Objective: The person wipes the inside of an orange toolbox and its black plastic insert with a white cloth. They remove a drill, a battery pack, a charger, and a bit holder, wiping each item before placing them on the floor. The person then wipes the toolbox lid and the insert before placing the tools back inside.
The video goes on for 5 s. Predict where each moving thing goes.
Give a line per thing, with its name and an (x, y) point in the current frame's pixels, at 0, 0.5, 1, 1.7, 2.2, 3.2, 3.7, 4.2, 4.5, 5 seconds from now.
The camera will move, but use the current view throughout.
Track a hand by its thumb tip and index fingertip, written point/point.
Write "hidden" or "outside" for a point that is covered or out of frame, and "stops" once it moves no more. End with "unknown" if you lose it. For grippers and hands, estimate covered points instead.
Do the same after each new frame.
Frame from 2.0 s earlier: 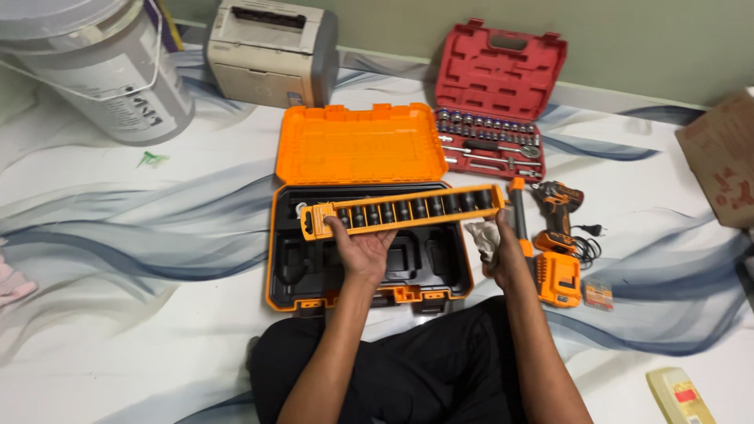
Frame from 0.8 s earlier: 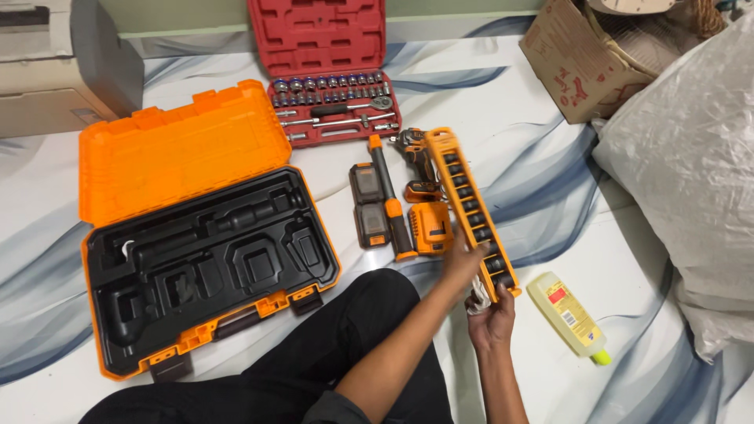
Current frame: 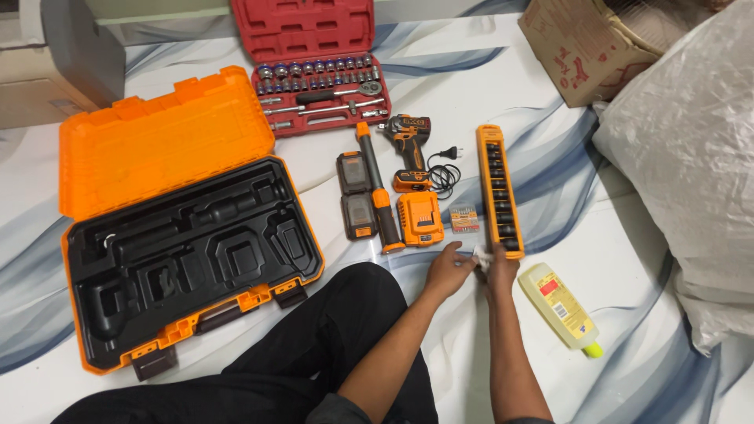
orange socket holder rail: (498, 191) (495, 190) (487, 186) (465, 192) stops
white cloth: (481, 257) (471, 261) (472, 259) (466, 249) (384, 200) (229, 235) (256, 220) (250, 228) (243, 235) (241, 237)
coiled white cable: (108, 240) (108, 240) (108, 240) (108, 240) (108, 240) (108, 240) (108, 240) (113, 241) (106, 238) (95, 233)
left hand: (475, 259)/(458, 242) (465, 256)/(454, 244) (460, 247)/(452, 238) (447, 236)/(449, 227) (388, 212)/(388, 192) (227, 253)/(210, 222) (192, 235)/(182, 218) (107, 244)/(102, 243) (113, 225)/(118, 229) (92, 227)/(86, 231)
right hand: (498, 245)/(496, 244) (477, 248)/(510, 247) (471, 245)/(494, 244) (484, 232)/(478, 224) (390, 222)/(395, 192) (238, 235)/(236, 231) (255, 220)/(252, 214) (253, 232)/(245, 222) (245, 234)/(237, 228) (242, 236)/(233, 229)

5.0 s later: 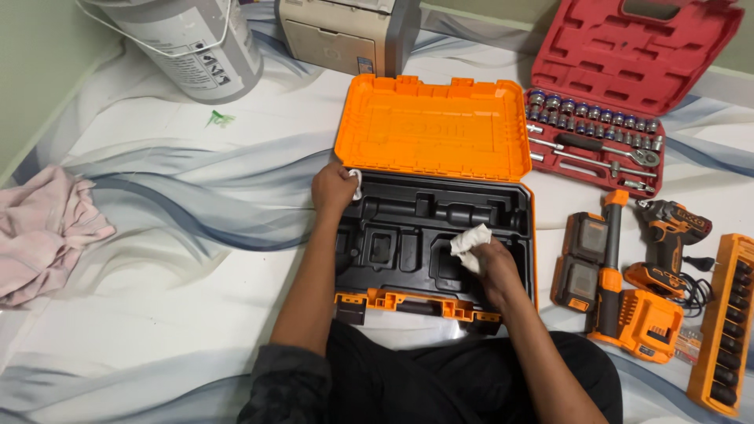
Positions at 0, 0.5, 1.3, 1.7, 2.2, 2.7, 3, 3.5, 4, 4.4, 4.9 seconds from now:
white cloth: (470, 245) (495, 228) (455, 239) (476, 228) (458, 277) (491, 267) (516, 267) (586, 312) (588, 297) (604, 295) (510, 250)
coiled white cable: (355, 184) (453, 244) (438, 220) (463, 244) (448, 211) (476, 223) (505, 224) (596, 268) (586, 268) stops
left hand: (355, 178)/(348, 179) (450, 243)/(444, 225) (443, 223)/(441, 202) (464, 237)/(456, 229) (446, 213)/(439, 196) (473, 220)/(466, 211) (486, 218)/(493, 216) (583, 261)/(581, 253) (567, 267)/(564, 260) (575, 271)/(566, 266) (445, 225)/(442, 222)
right hand: (473, 246)/(466, 235) (502, 242)/(504, 225) (473, 264)/(463, 239) (478, 242)/(483, 222) (476, 266)/(466, 264) (491, 238)/(489, 230) (523, 235)/(518, 233) (598, 286)/(599, 282) (605, 276)/(609, 272) (638, 282)/(629, 275) (525, 245)/(519, 216)

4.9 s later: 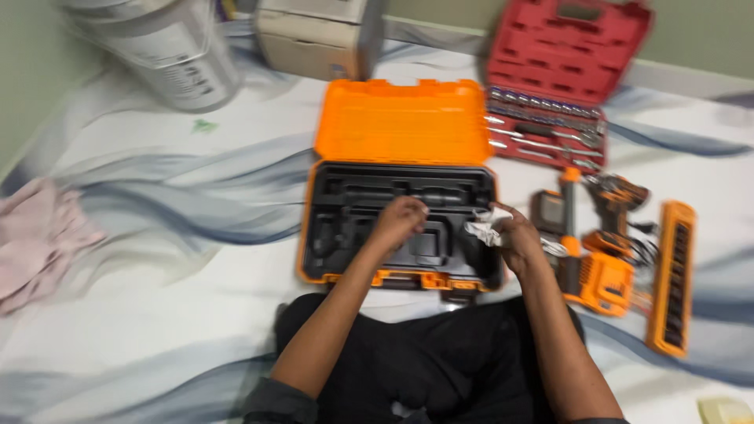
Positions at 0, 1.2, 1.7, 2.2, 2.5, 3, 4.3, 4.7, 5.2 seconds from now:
white cloth: (483, 231) hidden hidden hidden hidden hidden (458, 213) (477, 182) (465, 185)
small black socket adapter: hidden hidden hidden hidden (338, 188) hidden (428, 187) (443, 201) (433, 189)
left hand: (422, 210)/(420, 209) (264, 172)/(266, 171) (267, 168)/(270, 167) (270, 166)/(274, 166) (274, 168)/(277, 168) (274, 165)/(277, 165) (425, 194)/(432, 185) (437, 208)/(442, 199) (429, 193)/(437, 186)
right hand: (497, 225)/(490, 199) (360, 183)/(371, 186) (337, 201)/(340, 201) (333, 200)/(333, 196) (333, 193)/(335, 190) (337, 203)/(337, 202) (463, 189)/(460, 182) (479, 194)/(479, 169) (470, 194)/(470, 177)

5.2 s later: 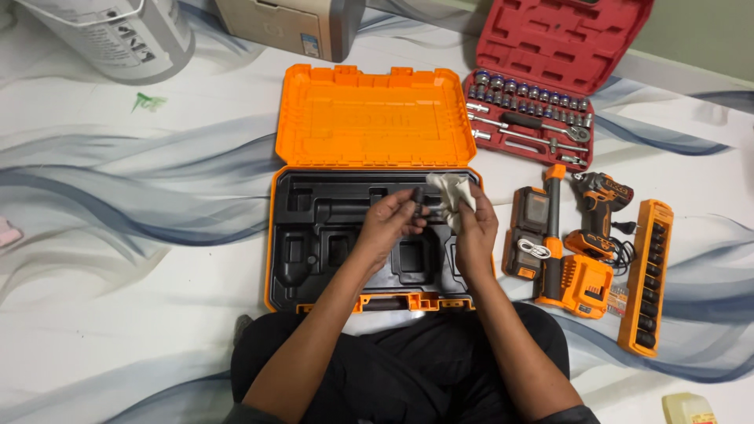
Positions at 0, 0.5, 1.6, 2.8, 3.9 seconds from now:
white cloth: (454, 193) (413, 206) (414, 216) (495, 220) (628, 292)
small black socket adapter: (418, 198) (403, 195) (407, 191) (442, 209) (615, 270)
left hand: (413, 203)/(422, 194) (405, 200)/(413, 194) (402, 197)/(409, 190) (435, 199)/(435, 187) (576, 250)/(574, 247)
right hand: (458, 204)/(459, 184) (420, 225)/(412, 201) (420, 229)/(416, 206) (508, 197)/(501, 200) (608, 278)/(616, 280)

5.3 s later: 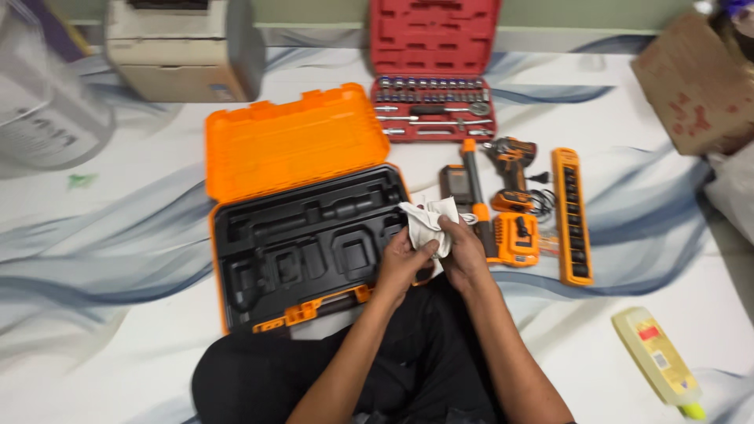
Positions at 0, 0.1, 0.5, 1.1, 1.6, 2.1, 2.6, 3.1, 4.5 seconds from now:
white cloth: (429, 226) (407, 226) (373, 245) (374, 264) (375, 258) (378, 247) (403, 209) (393, 220) (362, 237)
left hand: (433, 245)/(428, 226) (412, 244)/(408, 231) (371, 248)/(372, 236) (379, 270)/(375, 243) (372, 258)/(369, 260) (365, 249)/(364, 240) (269, 241)/(266, 238) (299, 268)/(289, 282) (331, 228)/(337, 223)
right hand: (443, 219)/(434, 210) (421, 218)/(412, 211) (379, 246)/(371, 241) (382, 251)/(380, 238) (381, 254)/(380, 238) (383, 241)/(379, 235) (410, 206)/(405, 203) (398, 214)/(392, 210) (373, 237)/(356, 230)

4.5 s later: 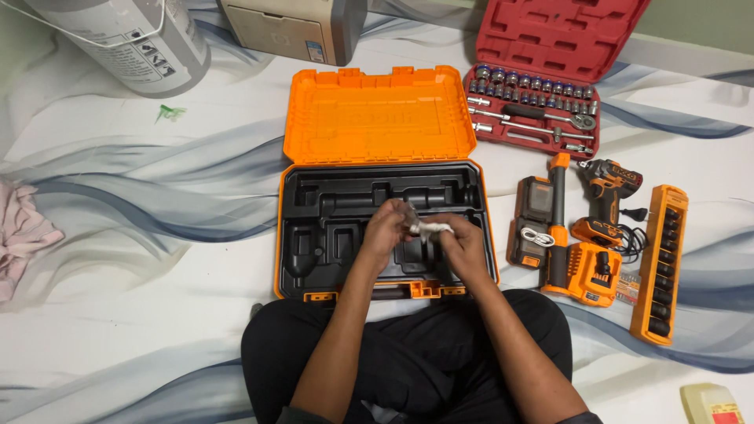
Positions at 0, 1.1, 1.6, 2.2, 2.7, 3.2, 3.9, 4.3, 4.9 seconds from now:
white cloth: (431, 230) (520, 220) (638, 294) (528, 260) (443, 234) (453, 231) (461, 193) (493, 187) (483, 176)
small clear plastic bag: (405, 216) (510, 194) (636, 266) (614, 286) stops
black plastic toolbox insert: (384, 230) (384, 230) (384, 230) (384, 230) (378, 225) (381, 216) (385, 167) (357, 170) (349, 176)
left hand: (399, 213)/(406, 209) (421, 210)/(420, 203) (409, 211)/(409, 206) (319, 218)/(304, 217) (334, 238)/(310, 235) (321, 221)/(296, 219) (289, 175)/(285, 178) (251, 169)/(259, 177) (219, 178)/(252, 205)
right hand: (443, 232)/(426, 221) (509, 208)/(508, 203) (643, 276)/(638, 283) (437, 224)/(458, 221) (430, 242)/(445, 236) (439, 232)/(455, 235) (447, 182)/(461, 179) (478, 174)/(493, 173) (468, 173)/(473, 164)

